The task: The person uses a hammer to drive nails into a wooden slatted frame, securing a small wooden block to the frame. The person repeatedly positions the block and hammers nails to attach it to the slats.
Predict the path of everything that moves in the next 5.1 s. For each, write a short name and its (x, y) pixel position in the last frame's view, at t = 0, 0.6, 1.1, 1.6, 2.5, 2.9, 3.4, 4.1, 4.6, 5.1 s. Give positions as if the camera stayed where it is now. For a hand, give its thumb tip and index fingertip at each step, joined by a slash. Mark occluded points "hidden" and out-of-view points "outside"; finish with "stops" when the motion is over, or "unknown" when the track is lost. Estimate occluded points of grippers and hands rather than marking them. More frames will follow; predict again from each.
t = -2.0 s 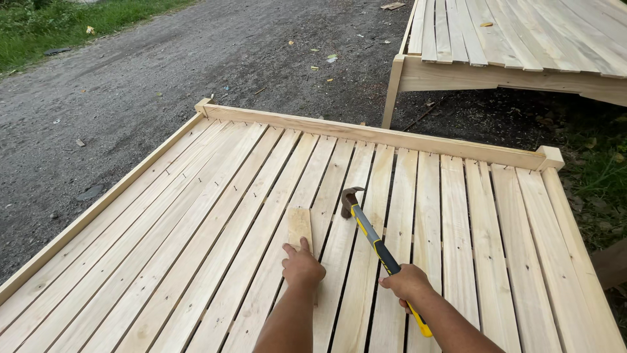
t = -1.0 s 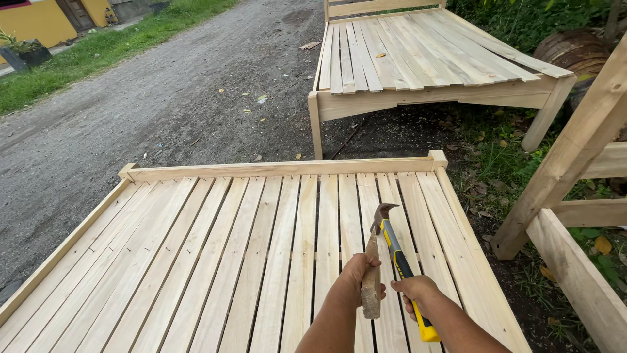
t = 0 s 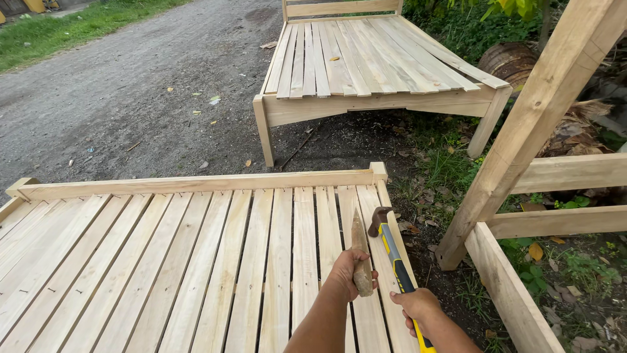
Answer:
claw hammer with yellow and grey handle: (398, 267) (387, 254) (375, 261) (375, 258) (377, 260) (377, 260) (377, 260) (377, 260) (364, 248) (360, 239)
wedge-shaped wooden block: (361, 255) (363, 239) (359, 245) (356, 242) (356, 242) (356, 242) (356, 242) (356, 242) (356, 242) (346, 231)
left hand: (367, 253)/(368, 257) (371, 242)/(355, 227) (365, 260)/(350, 257) (363, 264)/(347, 258) (368, 283)/(345, 265) (369, 294)/(348, 252) (365, 293)/(344, 253) (373, 300)/(351, 259) (371, 288)/(354, 253) (367, 279)/(346, 254)
right hand: (390, 294)/(403, 308) (380, 273)/(391, 296) (366, 286)/(382, 297) (365, 291)/(383, 278) (364, 292)/(378, 267) (354, 259)/(374, 254) (346, 259)/(369, 254) (357, 268)/(386, 264) (372, 258)/(382, 261) (362, 249)/(372, 253)

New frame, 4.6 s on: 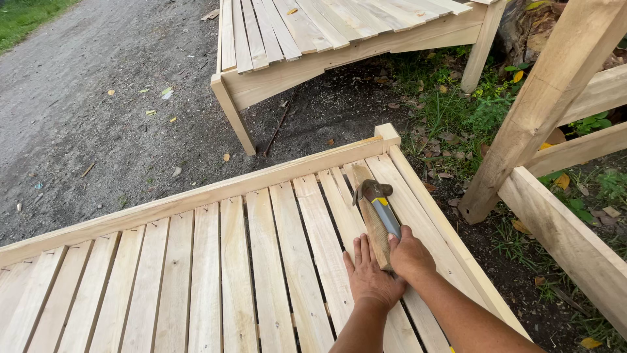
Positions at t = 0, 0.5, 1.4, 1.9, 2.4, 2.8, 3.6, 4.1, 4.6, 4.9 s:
claw hammer with yellow and grey handle: (395, 233) (385, 222) (421, 213) (423, 209) (424, 210) (423, 214) (436, 195) (428, 139) (430, 141) (437, 128)
wedge-shaped wooden block: (373, 224) (362, 214) (363, 193) (380, 214) (367, 201) (361, 145) (367, 140) stops
left hand: (406, 269)/(374, 233) (397, 260)/(365, 235) (401, 225)/(374, 201) (377, 214)/(365, 194) (369, 177)/(367, 187) (387, 154)/(347, 134) (385, 157)/(356, 129) stops
right hand: (395, 234)/(405, 232) (381, 225)/(391, 226) (400, 217)/(405, 226) (406, 212)/(409, 224) (405, 213)/(411, 224) (402, 223)/(412, 218) (407, 200)/(417, 203) (399, 167)/(408, 157) (403, 171)/(411, 162) (400, 162)/(409, 153)

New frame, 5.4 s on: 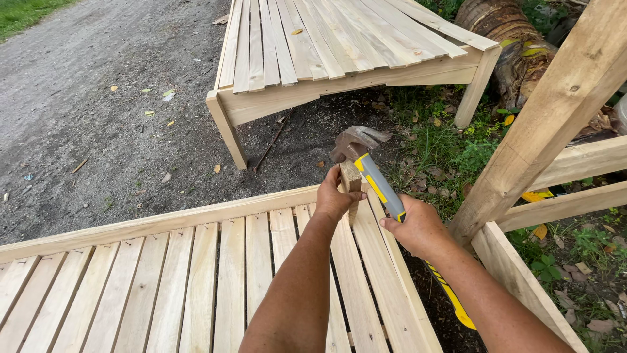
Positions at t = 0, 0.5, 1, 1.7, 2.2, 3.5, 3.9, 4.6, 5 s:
claw hammer with yellow and grey handle: (398, 214) (397, 213) (413, 189) (418, 176) (410, 198) (406, 220) (407, 217) (421, 183) (408, 222)
right hand: (382, 221)/(390, 212) (385, 220)/(389, 209) (391, 199)/(402, 194) (395, 182)/(410, 184) (390, 205)/(401, 202) (392, 230)/(395, 215) (398, 227)/(400, 212) (402, 203)/(409, 195) (398, 233)/(400, 220)

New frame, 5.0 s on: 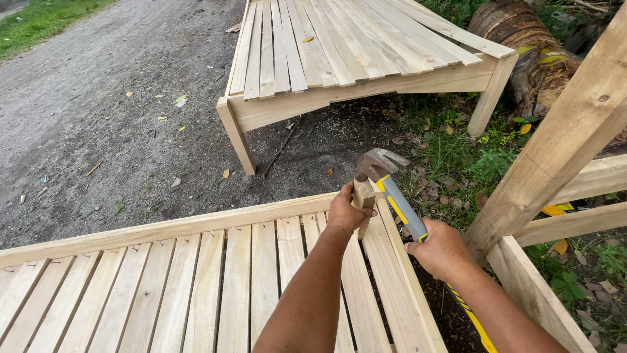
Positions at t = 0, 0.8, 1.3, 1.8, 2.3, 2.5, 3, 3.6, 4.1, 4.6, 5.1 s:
claw hammer with yellow and grey handle: (419, 233) (428, 249) (403, 292) (405, 291) (413, 241) (415, 243) (429, 242) (427, 247) (428, 246) (421, 243) (423, 222)
left hand: (376, 216)/(354, 184) (379, 192)/(351, 178) (380, 200)/(363, 177) (369, 177)/(347, 170) (370, 178)/(344, 168) (368, 180)/(338, 166) (369, 176)/(331, 162) stops
right hand: (409, 245)/(411, 231) (408, 259)/(417, 260) (385, 309)/(392, 311) (399, 302)/(394, 301) (410, 258)/(416, 241) (412, 261)/(420, 251) (437, 254)/(430, 241) (435, 265)/(428, 252) (437, 262)/(429, 246) (423, 256)/(421, 245) (417, 239)/(420, 234)

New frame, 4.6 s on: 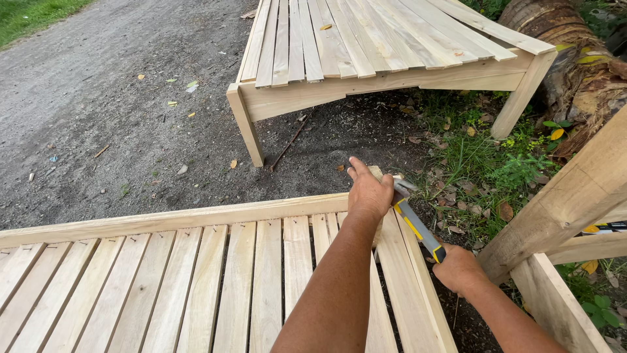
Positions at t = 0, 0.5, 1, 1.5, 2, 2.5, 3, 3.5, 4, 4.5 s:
claw hammer with yellow and grey handle: (436, 250) (439, 229) (443, 241) (436, 253) (436, 257) (434, 253) (434, 255) (424, 258) (409, 280) (411, 283)
wedge-shaped wooden block: (377, 201) (378, 202) (379, 201) (378, 202) (378, 202) (379, 198) (379, 195) (379, 196) (395, 201) (396, 208)
left hand: (387, 176)/(346, 157) (388, 177)/(347, 158) (390, 177)/(349, 157) (388, 177)/(348, 157) (389, 176)/(350, 156) (389, 178)/(350, 158) (390, 175)/(350, 156) (389, 178)/(361, 165) (407, 208)/(386, 193) (388, 187)/(395, 193)
right hand: (437, 264)/(435, 252) (432, 246)/(436, 240) (436, 258)/(436, 245) (433, 273)/(433, 263) (435, 278)/(435, 268) (435, 273)/(432, 266) (437, 276)/(434, 266) (419, 275)/(423, 278) (393, 289)/(405, 296) (397, 295)/(407, 299)

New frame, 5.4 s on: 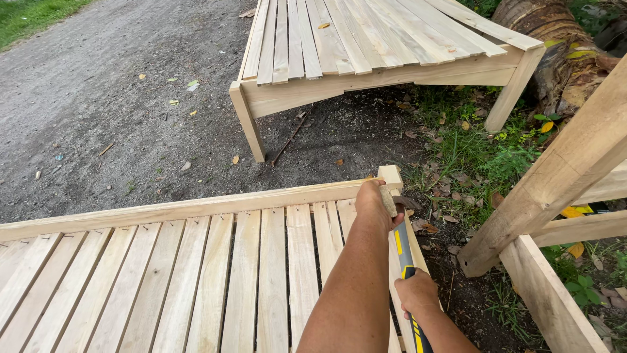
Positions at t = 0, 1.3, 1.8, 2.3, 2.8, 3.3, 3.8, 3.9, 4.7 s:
claw hammer with yellow and grey handle: (408, 270) (395, 286) (401, 285) (396, 281) (402, 277) (402, 281) (399, 279) stops
wedge-shaped wooden block: (388, 203) (388, 217) (377, 232) (387, 224) (379, 230) (398, 220) (349, 201) (358, 208) (328, 214)
left hand: (379, 182)/(386, 186) (396, 198)/(397, 203) (418, 269)/(412, 271) (423, 214)/(419, 226) (429, 270)/(415, 280) (435, 197)/(428, 206) (346, 160)/(344, 178) (373, 175)/(365, 198) (320, 179)/(317, 200)
right hand: (398, 280)/(404, 283) (391, 302)/(391, 300) (378, 284)/(383, 272) (384, 292)/(391, 295) (380, 282)/(390, 273) (385, 299)/(391, 304) (387, 295)/(390, 297) stops

